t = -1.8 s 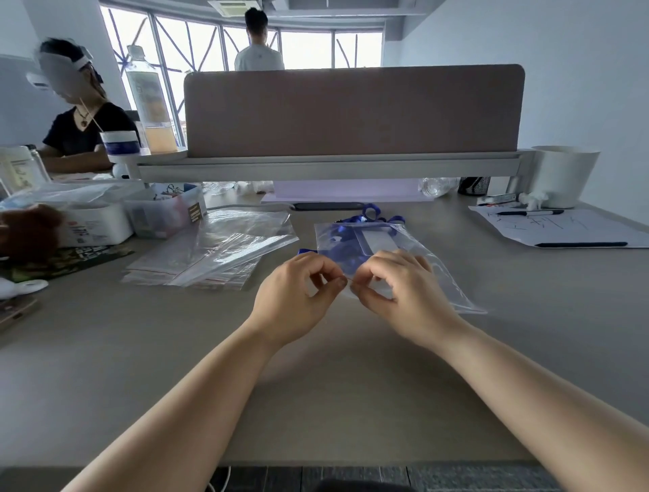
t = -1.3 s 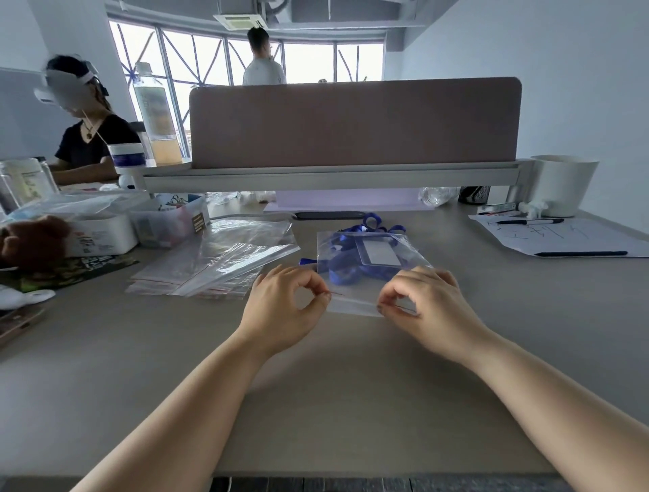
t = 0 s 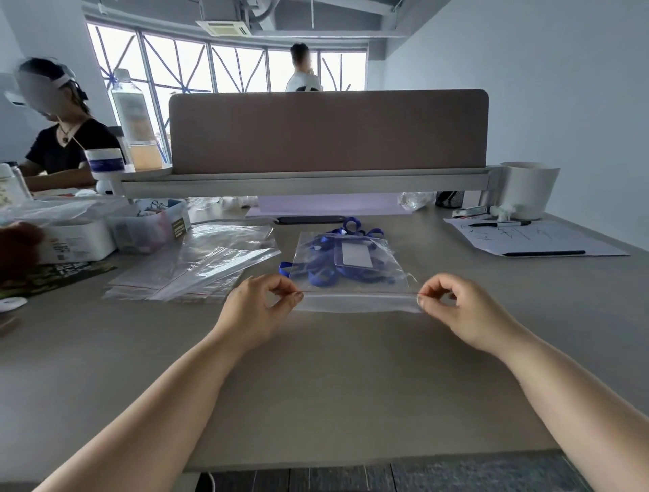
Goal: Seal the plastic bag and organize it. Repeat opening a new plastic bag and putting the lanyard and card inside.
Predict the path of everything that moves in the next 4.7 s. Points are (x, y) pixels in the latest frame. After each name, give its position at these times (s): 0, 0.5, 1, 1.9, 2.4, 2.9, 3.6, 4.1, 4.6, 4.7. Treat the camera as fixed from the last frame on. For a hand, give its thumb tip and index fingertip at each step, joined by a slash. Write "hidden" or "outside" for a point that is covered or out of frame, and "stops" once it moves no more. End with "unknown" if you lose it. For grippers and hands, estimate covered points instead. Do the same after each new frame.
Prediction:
clear zip bag packed with lanyard and card: (353, 272) (356, 282) (362, 284) (356, 287) (354, 305) (347, 299) (146, 341) (140, 340) (135, 333) (132, 331)
left hand: (299, 294)/(298, 295) (300, 288)/(298, 287) (335, 327)/(327, 293) (302, 276)/(302, 280) (304, 289)/(288, 280) (285, 279)/(280, 280) (37, 332)/(27, 335) (69, 348)/(78, 324) (67, 350)/(66, 315) (66, 342)/(66, 304)
right hand: (416, 302)/(418, 303) (415, 286)/(420, 285) (421, 285)/(427, 288) (412, 288)/(415, 288) (387, 289)/(403, 278) (389, 276)/(399, 282) (173, 346)/(171, 328) (150, 332)/(142, 317) (161, 305)/(157, 303) (185, 291)/(182, 288)

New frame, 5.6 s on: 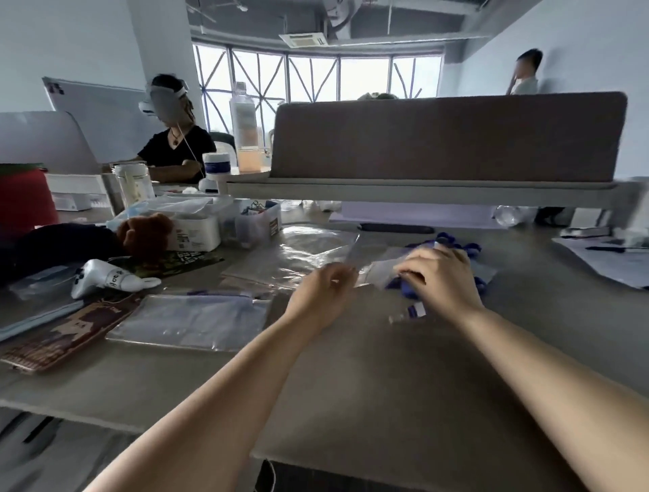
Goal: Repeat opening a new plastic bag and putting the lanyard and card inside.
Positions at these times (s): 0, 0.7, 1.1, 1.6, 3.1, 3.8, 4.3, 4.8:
clear zip bag with red seal line: (380, 269) (413, 269) (418, 269) (417, 274) (394, 237) (409, 242) stops
blue lanyard with white clip: (416, 289) (416, 289) (416, 289) (416, 289) (416, 289) (431, 285) (446, 281) (452, 279)
white card in clear holder: hidden hidden hidden hidden (484, 272) (454, 302) (449, 314) (446, 313)
left hand: (357, 271)/(357, 280) (427, 273)/(411, 252) (453, 289)/(454, 279) (467, 287)/(462, 282) (362, 245)/(363, 240) (417, 304)/(418, 304) (436, 292)/(441, 283) (451, 330)/(426, 284)
right hand: (407, 274)/(399, 277) (468, 283)/(457, 273) (459, 274)/(454, 278) (465, 273)/(462, 275) (490, 278)/(480, 272) (473, 298)/(476, 288) (465, 286)/(461, 269) (478, 280)/(479, 284)

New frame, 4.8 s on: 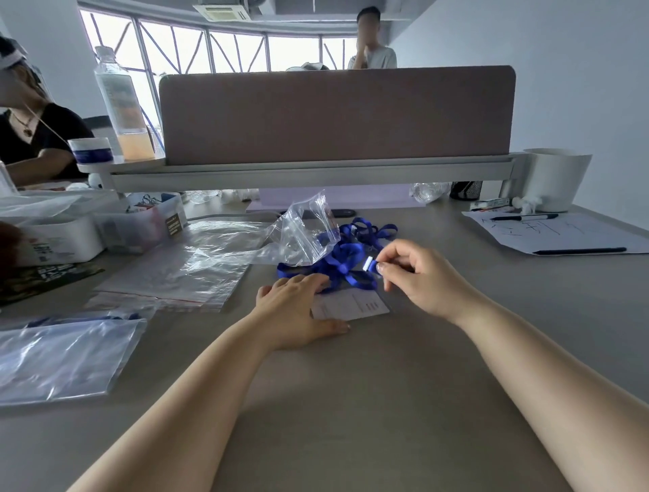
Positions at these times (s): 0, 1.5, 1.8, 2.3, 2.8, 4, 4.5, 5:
blue lanyard with white clip: (357, 266) (364, 268) (367, 260) (371, 266) (361, 266) (336, 260) (357, 277) (368, 277)
white card in clear holder: (350, 304) (353, 317) (334, 307) (333, 259) (334, 265) (325, 263) (349, 278) (356, 264)
left hand: (353, 323)/(331, 275) (350, 287)/(348, 274) (328, 278)/(335, 269) (312, 244)/(318, 236) (321, 252)/(328, 245) (304, 248)/(308, 240) (339, 264)/(345, 258) (302, 250)/(299, 224)
right hand: (377, 266)/(377, 270) (367, 268)/(370, 264) (380, 250)/(375, 248) (373, 257)/(365, 257) (349, 271)/(354, 273) (340, 282)/(347, 283) (356, 266)/(354, 255) (378, 250)/(379, 254)

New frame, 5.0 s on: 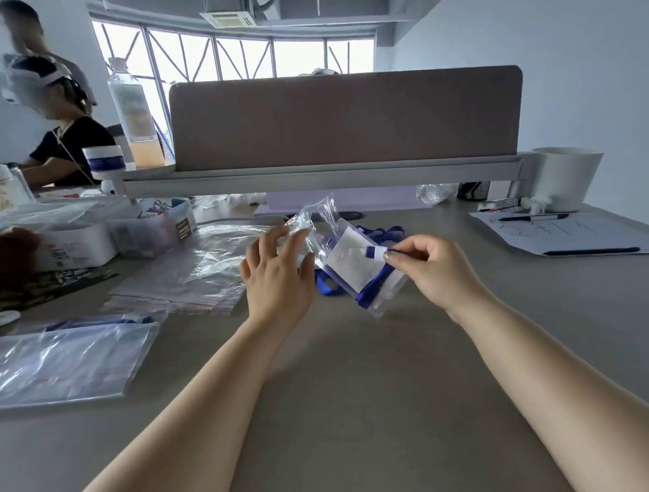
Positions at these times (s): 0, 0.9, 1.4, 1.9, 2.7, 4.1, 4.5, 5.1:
clear zip bag with red seal line: (312, 225) (336, 226) (368, 233) (368, 239) (365, 251) (381, 154) (386, 70) (410, 348)
blue lanyard with white clip: (375, 279) (387, 271) (393, 261) (387, 259) (367, 265) (362, 310) (365, 220) (357, 269)
white card in clear holder: (363, 267) (377, 260) (382, 251) (383, 252) (351, 263) (356, 271) (366, 191) (356, 281)
left hand: (310, 253)/(307, 227) (319, 256)/(323, 253) (333, 269)/(354, 259) (343, 264)/(363, 251) (350, 274)/(360, 245) (266, 24)/(283, 28) (272, 2)/(287, 1) (311, 322)/(319, 321)
right hand: (385, 253)/(386, 256) (401, 247)/(403, 252) (411, 243)/(418, 248) (410, 244)/(415, 247) (431, 259)/(402, 242) (465, 28)/(464, 30) outside (467, 319)/(476, 309)

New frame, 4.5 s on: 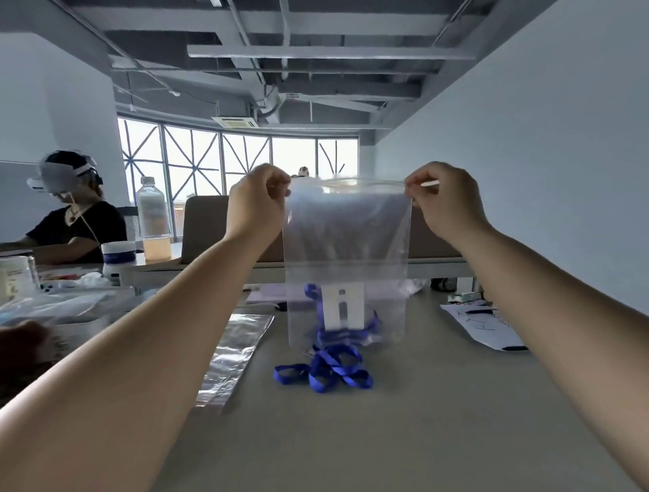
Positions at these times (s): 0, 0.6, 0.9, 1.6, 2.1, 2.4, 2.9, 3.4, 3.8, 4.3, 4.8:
clear zip bag with red seal line: (347, 264) (352, 394) (354, 418) (356, 417) (358, 416) (359, 427) (353, 416) (349, 415) (343, 429) (343, 416) (341, 411)
blue lanyard with white clip: (343, 330) (336, 373) (336, 378) (341, 359) (342, 352) (340, 354) (340, 354) (333, 366) (327, 384) stops
white card in clear holder: (343, 306) (335, 385) (335, 389) (339, 376) (344, 377) (342, 379) (337, 372) (338, 378) (333, 396) stops
left hand: (278, 181)/(288, 180) (296, 424)/(303, 423) (310, 422)/(311, 424) (327, 380)/(333, 355) (337, 370)/(339, 347) (333, 363)/(333, 340) (323, 351)/(325, 328) (330, 410)/(340, 378) (317, 449)/(323, 415) (306, 444)/(308, 441) (303, 433)/(303, 429)
right hand: (409, 184)/(404, 185) (428, 420)/(433, 411) (415, 412)/(403, 403) (368, 379)/(365, 347) (350, 373)/(350, 346) (346, 364)/(348, 339) (356, 354)/(354, 332) (368, 403)/(355, 370) (378, 472)/(361, 423) (379, 456)/(379, 442) (357, 441)/(361, 435)

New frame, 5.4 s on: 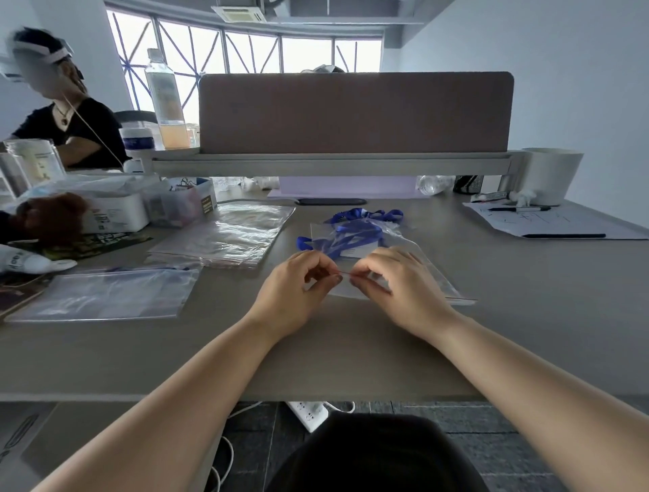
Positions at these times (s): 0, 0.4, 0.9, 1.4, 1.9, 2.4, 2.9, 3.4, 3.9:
clear zip bag with red seal line: (377, 256) (377, 256) (377, 256) (367, 266) (370, 265) (371, 263) (376, 267) (369, 271) (370, 269)
blue lanyard with white clip: (350, 239) (350, 239) (350, 239) (353, 240) (357, 241) (359, 241) (363, 243) (354, 248) (357, 249)
white card in clear holder: (355, 249) (355, 248) (355, 248) (360, 250) (362, 250) (362, 250) (364, 260) stops
left hand: (337, 277)/(338, 276) (340, 278)/(341, 277) (338, 282)/(341, 282) (328, 283)/(329, 285) (318, 279)/(319, 280) (309, 272)/(310, 275) (306, 264)/(310, 265) (312, 272)/(310, 260) (351, 313)/(339, 274)
right hand: (352, 278)/(354, 274) (348, 278)/(350, 275) (349, 281)/(351, 280) (389, 290)/(391, 291) (435, 293)/(438, 295) (446, 287)/(447, 288) (451, 265)/(449, 269) (432, 281)/(443, 271) (428, 291)/(421, 291)

